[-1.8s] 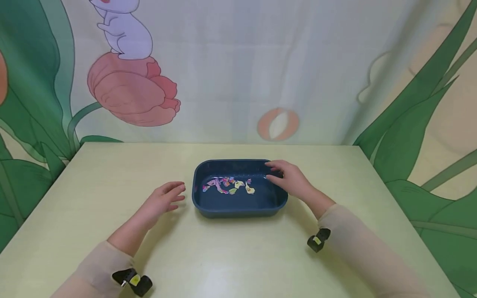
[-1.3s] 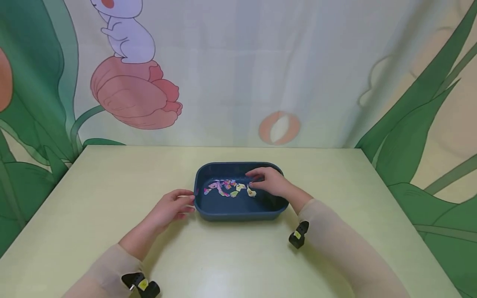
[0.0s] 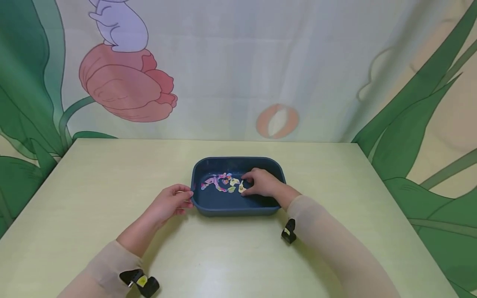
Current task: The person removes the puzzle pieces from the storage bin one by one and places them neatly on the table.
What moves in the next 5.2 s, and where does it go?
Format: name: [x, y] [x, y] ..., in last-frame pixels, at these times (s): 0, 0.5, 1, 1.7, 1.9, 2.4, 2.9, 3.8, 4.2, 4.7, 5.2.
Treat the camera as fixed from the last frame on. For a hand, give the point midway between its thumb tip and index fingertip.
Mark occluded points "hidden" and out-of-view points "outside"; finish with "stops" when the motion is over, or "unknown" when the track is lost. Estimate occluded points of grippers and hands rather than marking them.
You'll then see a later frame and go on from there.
elongated cream puzzle piece: [241, 188] [244, 181] [258, 176] [277, 173] [281, 172] [293, 173] [294, 178] [293, 180] stops
right hand: [242, 183] [244, 178] [256, 172] [273, 171] [277, 171] [288, 171] [290, 176] [288, 177] [287, 174] [273, 162] [246, 167]

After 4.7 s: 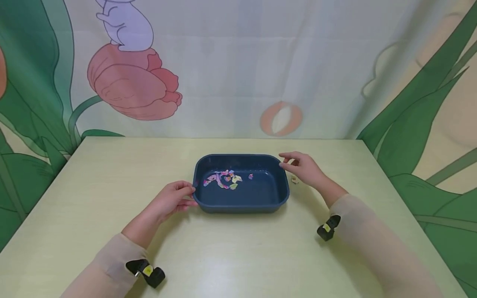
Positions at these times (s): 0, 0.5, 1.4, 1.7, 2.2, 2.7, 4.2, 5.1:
notched cream puzzle piece: [236, 179] [236, 179] [236, 179] [236, 184] [234, 187] [235, 189] [264, 172] [291, 169]
right hand: [276, 160] [250, 165] [239, 179] [238, 181] [236, 184] [236, 187] [264, 174] [287, 169]

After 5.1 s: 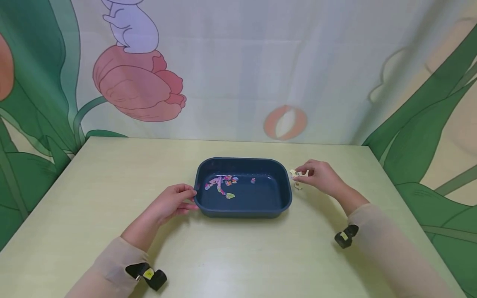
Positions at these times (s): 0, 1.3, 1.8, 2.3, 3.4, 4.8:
notched cream puzzle piece: [295, 174] [313, 182] stops
right hand: [291, 174] [306, 182] [307, 179] [294, 167] [239, 180] [232, 197]

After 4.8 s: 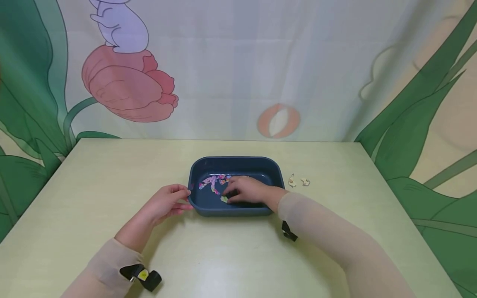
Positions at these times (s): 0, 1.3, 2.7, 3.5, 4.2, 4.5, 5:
light green puzzle piece: [224, 199] [227, 190] [273, 178] [292, 177] [306, 177] [310, 178] [316, 181]
right hand: [227, 196] [228, 189] [269, 178] [287, 176] [302, 176] [304, 176] [310, 180]

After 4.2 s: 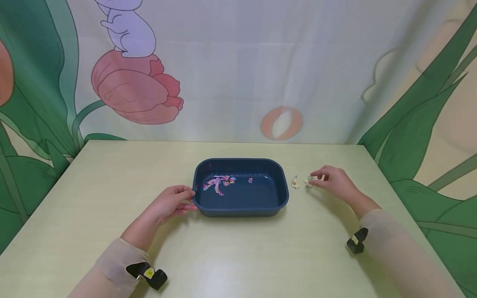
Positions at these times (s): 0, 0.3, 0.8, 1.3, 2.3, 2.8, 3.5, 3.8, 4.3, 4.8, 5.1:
light green puzzle piece: [309, 179] [313, 179] [319, 183] stops
small pink-purple puzzle piece: [250, 180] [250, 180] [250, 180] [250, 180] [250, 180] [250, 180] [251, 180] [250, 180] [250, 182] [244, 189] [245, 188]
right hand: [305, 177] [307, 178] [313, 181] [313, 181] [277, 168] [253, 170] [249, 176] [251, 179] [249, 181] [245, 186] [245, 186]

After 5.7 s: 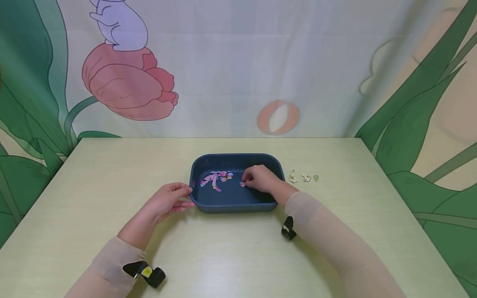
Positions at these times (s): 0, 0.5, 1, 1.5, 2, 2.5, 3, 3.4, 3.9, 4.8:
small pink-purple puzzle piece: [242, 184] [241, 186] [240, 185] [240, 176] [264, 173] [283, 172] [302, 170] [318, 173] [327, 177] [326, 177]
right hand: [243, 180] [240, 184] [238, 182] [240, 175] [261, 173] [279, 172] [296, 170] [311, 171] [318, 175] [288, 162]

